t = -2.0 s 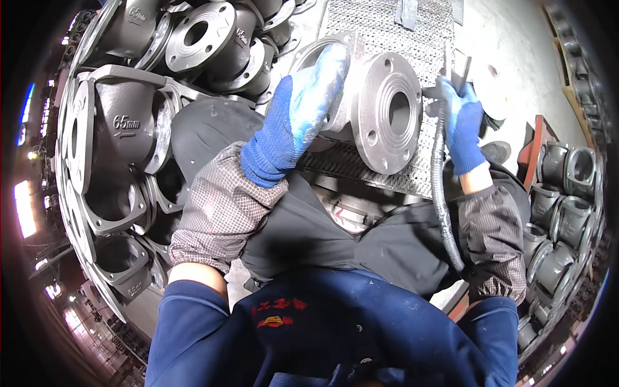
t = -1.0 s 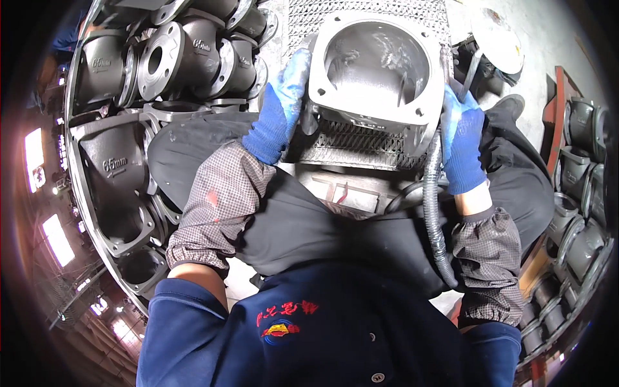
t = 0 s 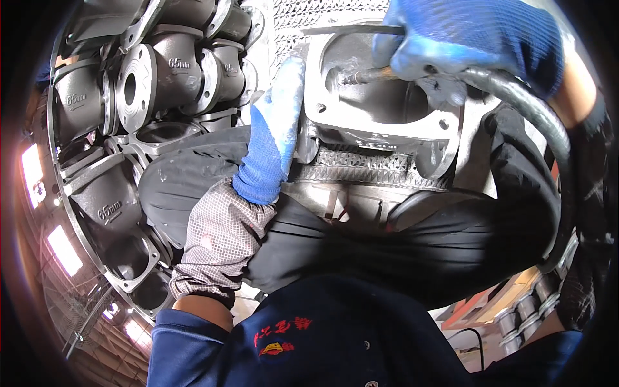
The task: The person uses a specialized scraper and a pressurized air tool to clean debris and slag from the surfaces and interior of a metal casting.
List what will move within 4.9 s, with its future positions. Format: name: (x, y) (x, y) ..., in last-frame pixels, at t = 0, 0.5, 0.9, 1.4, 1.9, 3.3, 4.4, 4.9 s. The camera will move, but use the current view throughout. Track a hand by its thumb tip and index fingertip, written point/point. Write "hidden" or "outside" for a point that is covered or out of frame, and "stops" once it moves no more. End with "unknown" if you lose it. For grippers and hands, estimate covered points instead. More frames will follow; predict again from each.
grey flanged metal valve casting: (379, 102) (376, 105) (377, 106) (377, 103) (378, 100) (379, 102) (379, 95) (377, 116)
pneumatic pencil grinder with ribbed hose: (399, 73) (377, 72) (376, 71) (375, 79) (445, 104) (461, 127) (508, 100) (498, 101)
long flat metal scraper: (372, 30) (354, 43) (357, 42) (365, 52) (363, 55) (344, 58) (504, 150) (480, 153)
left hand: (299, 90)/(300, 60) (299, 96)/(304, 66) (296, 98)/(301, 67) (300, 89)/(300, 68) (301, 78)/(307, 74) (306, 90)/(311, 86) (305, 97)/(304, 74) (318, 134)/(326, 118)
right hand: (402, 51)/(394, 47) (384, 57)/(382, 56) (381, 64)/(381, 64) (388, 77)/(394, 79) (395, 70)/(393, 67) (375, 78)/(381, 75) (515, 78)/(481, 70) (522, 75)/(467, 68)

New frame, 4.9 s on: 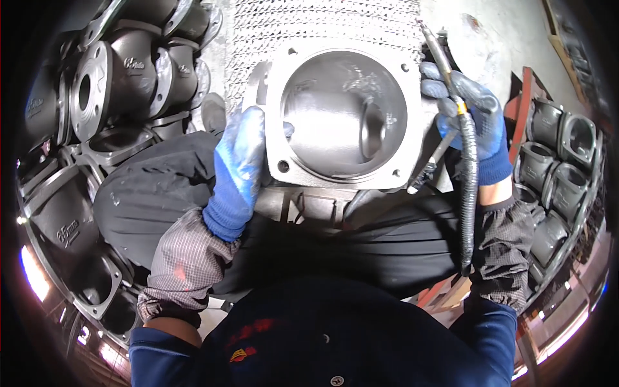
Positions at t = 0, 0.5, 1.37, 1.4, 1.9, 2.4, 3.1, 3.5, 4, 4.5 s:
grey flanged metal valve casting: (340, 118) (340, 140) (329, 183) (329, 183) (329, 183) (329, 183) (356, 105) (343, 104) (269, 173) (263, 196)
pneumatic pencil grinder with ribbed hose: (459, 104) (465, 124) (304, 222) (303, 222) (301, 220) (466, 162) (421, 119) (416, 113) (404, 147) (371, 101)
long flat metal scraper: (440, 153) (474, 149) (374, 241) (374, 242) (368, 247) (502, 146) (451, 97) (446, 96) (439, 103) (367, 87)
left hand: (278, 137)/(287, 121) (262, 124)/(268, 97) (241, 188)/(294, 156) (242, 188)/(293, 154) (288, 195)/(303, 160) (218, 116)/(241, 103) (261, 79)/(269, 50) (264, 95)/(269, 69) (225, 138)/(183, 89) (240, 140)/(195, 84)
right hand: (488, 82)/(430, 73) (500, 103)/(444, 76) (337, 257)/(325, 227) (337, 256)/(324, 228) (323, 261)/(314, 229) (472, 145)/(455, 121) (425, 105)/(409, 93) (416, 98)/(407, 92) (401, 117)/(393, 98) (372, 110)/(360, 93)

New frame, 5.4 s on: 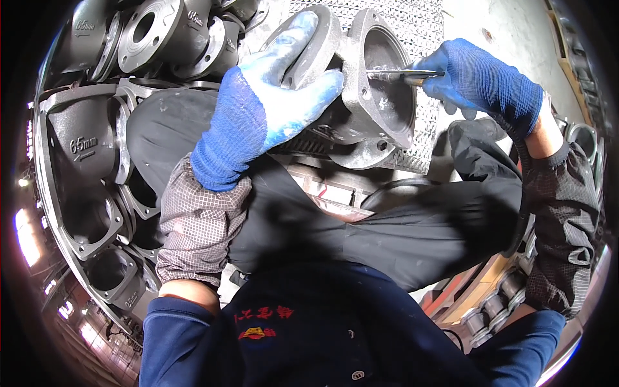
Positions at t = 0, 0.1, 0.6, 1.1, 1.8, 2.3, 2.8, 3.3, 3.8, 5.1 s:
grey flanged metal valve casting: (358, 92) (364, 93) (380, 90) (379, 88) (353, 78) (356, 77) (353, 72) (354, 79) (355, 84) (352, 67)
pneumatic pencil grinder with ribbed hose: (418, 81) (415, 86) (410, 87) (424, 96) (410, 157) (411, 157) (417, 158) (462, 119) (278, 107) (250, 97)
long flat metal scraper: (416, 73) (411, 76) (403, 81) (425, 90) (420, 129) (422, 127) (435, 134) (509, 136) (462, 99) (483, 92)
left hand: (328, 79)/(316, 19) (331, 82)/(314, 22) (328, 86)/(308, 27) (328, 85)/(311, 25) (293, 71)/(271, 30) (300, 70)/(275, 25) (305, 73)/(277, 25) (299, 71)/(292, 26) (283, 66)/(296, 32) (250, 81)/(252, 34)
right hand: (433, 81)/(421, 84) (433, 83)/(423, 88) (427, 92)/(413, 87) (439, 105)/(423, 90) (400, 145)/(390, 137) (400, 141)/(390, 131) (414, 146)/(404, 133) (472, 118)/(462, 89) (429, 120)/(399, 106) (488, 101)/(483, 86)

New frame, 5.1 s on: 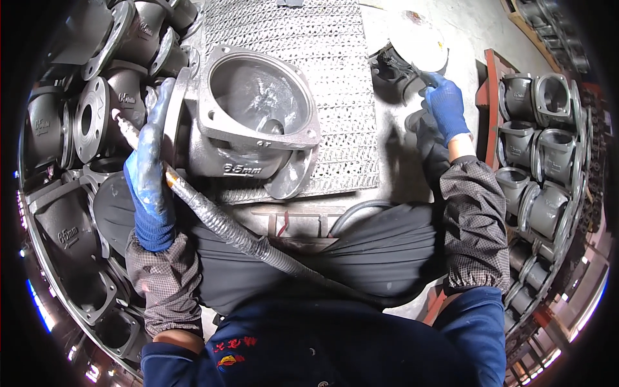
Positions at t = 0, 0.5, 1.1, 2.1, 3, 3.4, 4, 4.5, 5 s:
grey flanged metal valve casting: (244, 121) (238, 132) (249, 127) (241, 133) (244, 129) (242, 130) (250, 129) stops
pneumatic pencil grinder with ribbed hose: (170, 176) (180, 170) (188, 170) (185, 178) (183, 179) (186, 172) (197, 153) stops
long flat metal scraper: (426, 79) (345, 72) (363, 66) (362, 32) (351, 39) (286, 113) (360, 92) (355, 90) (361, 58)
left hand: (170, 158)/(152, 124) (161, 136)/(173, 102) (181, 137)/(175, 121) (180, 139)/(181, 117) (173, 132)/(181, 108) (180, 137)/(181, 125) (195, 123)/(194, 92) (196, 123)/(198, 95) (197, 125)/(199, 102)
right hand: (433, 88)/(425, 73) (362, 85)/(325, 70) (300, 83)/(304, 81) (309, 65)/(291, 69) (326, 46)/(305, 45) (316, 152)/(297, 119) (325, 72)/(321, 59) (320, 79)/(313, 60) (281, 56)/(322, 25)

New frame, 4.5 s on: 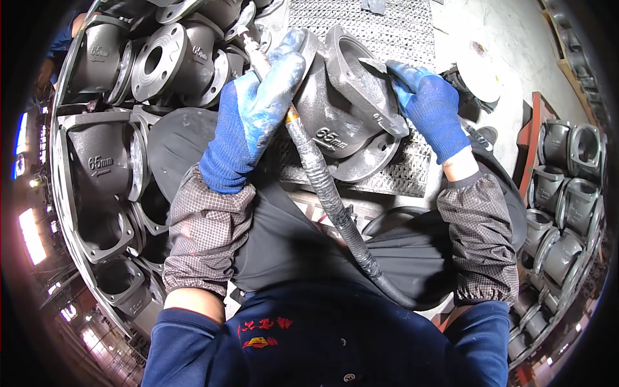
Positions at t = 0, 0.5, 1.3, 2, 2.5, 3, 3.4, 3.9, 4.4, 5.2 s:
grey flanged metal valve casting: (346, 104) (347, 106) (342, 96) (310, 98) (323, 91) (334, 78) (308, 83) (321, 100) (336, 91) (305, 81)
pneumatic pencil grinder with ribbed hose: (290, 114) (290, 115) (280, 124) (419, 134) (392, 130) (395, 128) (385, 115) (402, 126) (420, 110) (388, 95)
long flat metal scraper: (426, 102) (434, 75) (268, 145) (446, 133) (410, 97) (383, 151) (371, 145) (380, 160) (389, 150) (379, 134)
left hand: (289, 87)/(305, 60) (292, 88)/(306, 66) (281, 87)/(283, 45) (255, 68)/(257, 52) (264, 67)/(269, 40) (289, 68)/(306, 38) (238, 54)/(251, 57) (252, 85)/(253, 54) (272, 56)/(279, 20) (231, 55)/(235, 36)
right hand: (398, 84)/(394, 65) (366, 54)/(403, 37) (275, 153)/(295, 101) (414, 134)/(414, 111) (391, 96)/(386, 87) (398, 98)/(386, 91) (382, 76)/(372, 70) (401, 90)/(384, 83) (417, 77)/(397, 73) (389, 69)/(374, 71)

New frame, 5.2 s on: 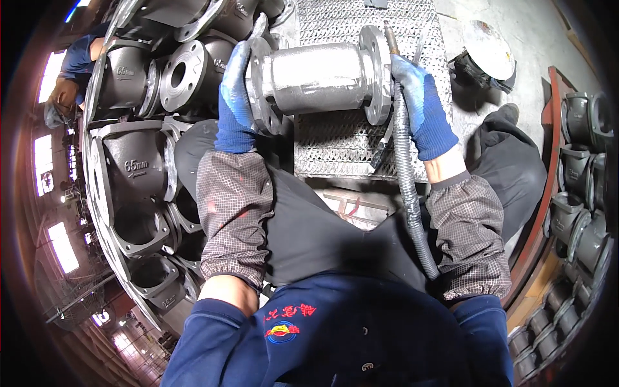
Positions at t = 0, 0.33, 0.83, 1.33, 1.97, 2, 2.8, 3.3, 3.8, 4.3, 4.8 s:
grey flanged metal valve casting: (319, 79) (339, 101) stops
pneumatic pencil grinder with ribbed hose: (398, 82) (411, 92) (463, 114) (360, 157) (316, 137) (316, 137) (322, 149) (327, 144) (371, 230) (344, 219) (337, 214)
long flat metal scraper: (395, 121) (406, 138) (495, 113) (394, 168) (329, 147) (329, 147) (357, 145) (344, 159) (402, 132) (397, 119) (395, 120)
left hand: (247, 63)/(249, 46) (270, 56)/(287, 55) (278, 101)/(290, 98) (343, 156)/(358, 148) (306, 122)/(332, 122) (306, 122)/(332, 122) (293, 117)/(338, 112) (318, 130)/(334, 137) (379, 217)/(394, 234) (346, 202)/(365, 212) (337, 199)/(360, 204)
right hand: (394, 58)/(381, 62) (406, 63)/(397, 78) (461, 114)/(449, 100) (364, 175)/(357, 153) (313, 154)/(310, 133) (313, 153)/(311, 131) (331, 162)/(316, 176) (334, 169)/(346, 158) (401, 134)/(417, 100) (396, 157)/(402, 130) (396, 161)/(397, 137)

